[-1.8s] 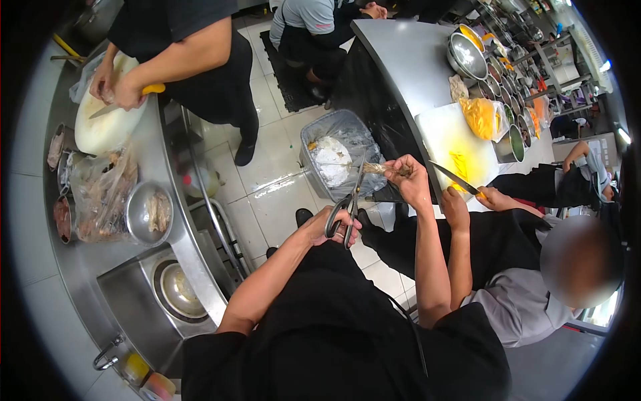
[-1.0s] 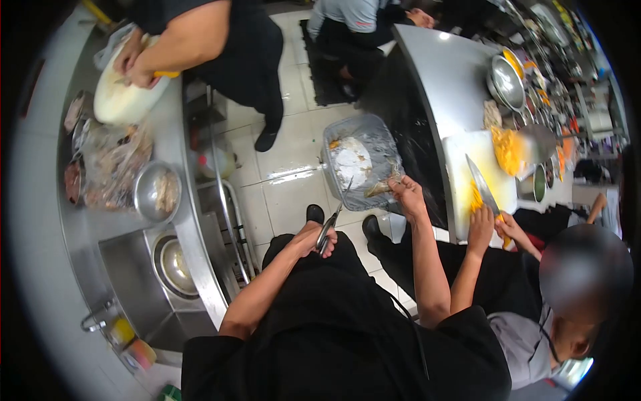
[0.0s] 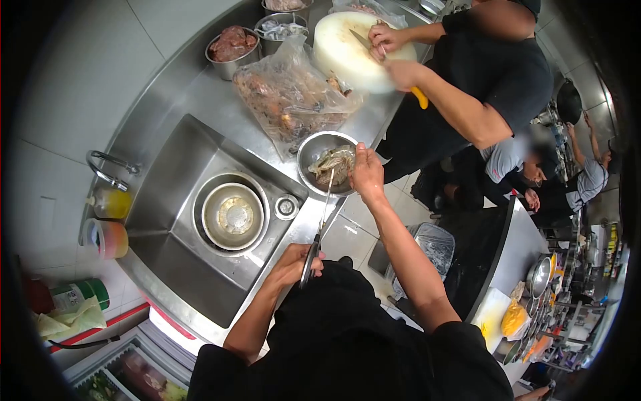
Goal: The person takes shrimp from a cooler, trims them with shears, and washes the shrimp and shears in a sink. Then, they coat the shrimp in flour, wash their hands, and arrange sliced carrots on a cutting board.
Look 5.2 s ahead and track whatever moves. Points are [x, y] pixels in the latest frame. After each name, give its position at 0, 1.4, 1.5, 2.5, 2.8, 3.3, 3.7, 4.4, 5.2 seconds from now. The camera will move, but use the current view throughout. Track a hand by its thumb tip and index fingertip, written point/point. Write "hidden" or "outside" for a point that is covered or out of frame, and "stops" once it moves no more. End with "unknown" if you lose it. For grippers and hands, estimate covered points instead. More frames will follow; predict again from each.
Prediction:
black-handled kitchen shears: [320, 231] [334, 198] [333, 195] [217, 228] [180, 248] [162, 230] [169, 225] [181, 224] [166, 205]
left hand: [318, 261]/[322, 256] [337, 218]/[336, 220] [336, 217]/[334, 220] [228, 253]/[222, 259] [190, 267]/[205, 255] [166, 249]/[180, 232] [172, 244]/[185, 228] [195, 235]/[194, 245] [161, 196]/[163, 192]
right hand: [360, 141]/[355, 157] [350, 152]/[354, 162] [352, 151]/[355, 160] [205, 158]/[205, 168] [145, 180]/[134, 165] [140, 187]/[143, 169] [158, 198]/[156, 203] [171, 200]/[172, 205] [133, 185]/[132, 181]

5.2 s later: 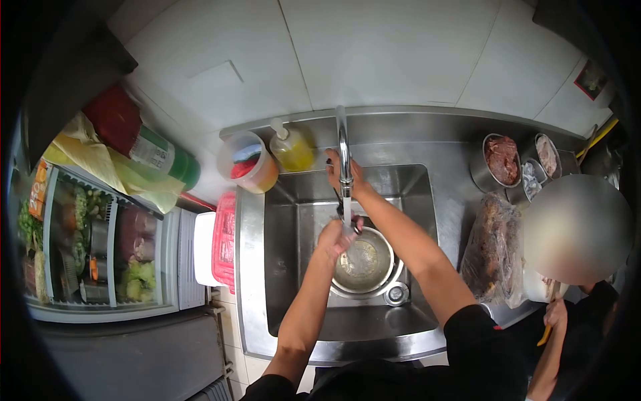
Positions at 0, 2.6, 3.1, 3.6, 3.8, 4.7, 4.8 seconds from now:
steel bowl of shrimp: hidden hidden hidden [440, 307] [433, 304] [384, 386] [375, 388]
chrome faucet handle: [335, 160] [358, 192] [358, 192] [358, 192] [358, 192] hidden hidden

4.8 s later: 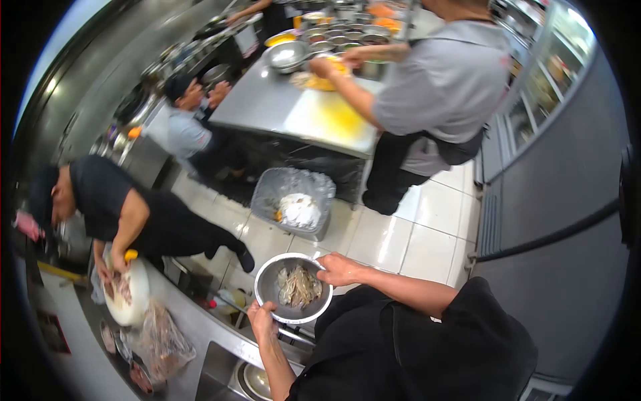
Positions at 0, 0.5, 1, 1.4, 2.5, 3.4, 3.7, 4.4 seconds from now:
steel bowl of shrimp: [293, 288] [440, 240] [480, 196] [498, 150] [449, 80] [426, 41] [416, 31] [411, 21]
left hand: [273, 304]/[269, 295] [426, 249]/[424, 241] [470, 198]/[465, 190] [488, 150]/[486, 148] [446, 83]/[441, 82] [422, 41]/[419, 41] [412, 31]/[409, 31] [407, 21]/[405, 21]
right hand: [323, 270]/[320, 269] [505, 251]/[506, 250] [525, 166]/[525, 168] [529, 171]/[526, 173] [465, 87]/[466, 88] [446, 100]/[447, 104] [418, 50]/[419, 52] [421, 58]/[424, 60]

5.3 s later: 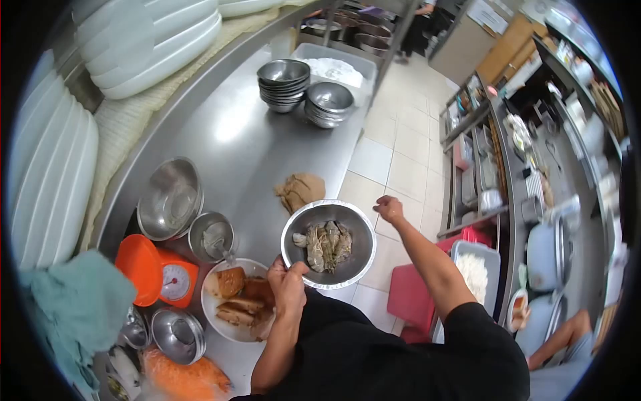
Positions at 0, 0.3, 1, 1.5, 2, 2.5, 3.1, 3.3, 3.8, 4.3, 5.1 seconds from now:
steel bowl of shrimp: [327, 244] [326, 181] [325, 95] [341, 65] [350, 59] [348, 61] [345, 59] [343, 61] [341, 65] [333, 56] [334, 65]
left hand: [304, 264]/[301, 251] [303, 200]/[298, 189] [321, 106]/[314, 104] [333, 74]/[328, 74] [344, 68]/[339, 66] [345, 69]/[338, 68] [340, 68]/[336, 67] [338, 70]/[334, 69] [336, 75]/[331, 73] [329, 65]/[326, 64] [329, 74]/[324, 74]
right hand: [374, 206]/[379, 201] [392, 146]/[394, 141] [338, 86]/[329, 77] [352, 40]/[346, 37] [356, 35]/[349, 34] [356, 35]/[348, 35] [355, 34]/[347, 33] [356, 30]/[347, 29] [355, 38]/[347, 37] [353, 67]/[348, 66] [359, 38]/[352, 37]

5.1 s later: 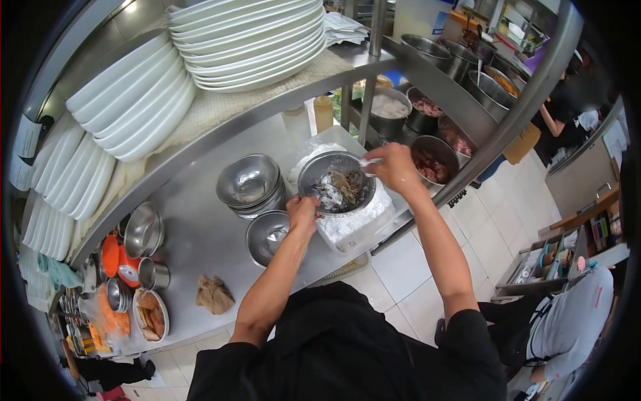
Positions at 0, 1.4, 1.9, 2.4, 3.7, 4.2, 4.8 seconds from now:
steel bowl of shrimp: [337, 182] [146, 348] [116, 339] [94, 327] [97, 366] [81, 351] [70, 317]
left hand: [316, 198]/[311, 194] [157, 360]/[153, 356] [125, 351]/[122, 348] [100, 338]/[97, 336] [103, 374]/[101, 372] [89, 374]/[92, 375] outside
right hand: [376, 165]/[368, 157] [144, 340]/[139, 337] [111, 333]/[107, 330] [92, 322]/[88, 319] [99, 358]/[103, 357] [80, 345]/[84, 345] [72, 319]/[74, 318]

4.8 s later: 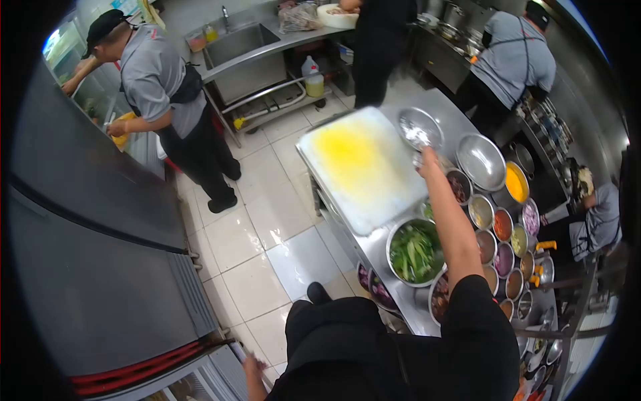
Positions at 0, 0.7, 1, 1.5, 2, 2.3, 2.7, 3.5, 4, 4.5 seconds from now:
steel bowl of shrimp: [420, 129] [437, 133] [437, 133] [437, 133] hidden hidden hidden hidden hidden hidden
left hand: [251, 348]/[255, 354] [207, 192]/[210, 203] [206, 162]/[207, 170] [229, 61]/[229, 66] [229, 28]/[223, 34] [231, 26]/[230, 30] [224, 35]/[227, 40] [235, 41]/[237, 39] [234, 42]/[238, 41] [228, 40]/[230, 44]
right hand: [421, 141]/[419, 145] [433, 134]/[426, 133] [358, 76]/[350, 76] [304, 32]/[300, 31] [252, 29]/[251, 31] [241, 37]/[240, 39] [233, 39]/[232, 40] [232, 37]/[234, 41] [223, 36]/[225, 36] [233, 41]/[230, 44]

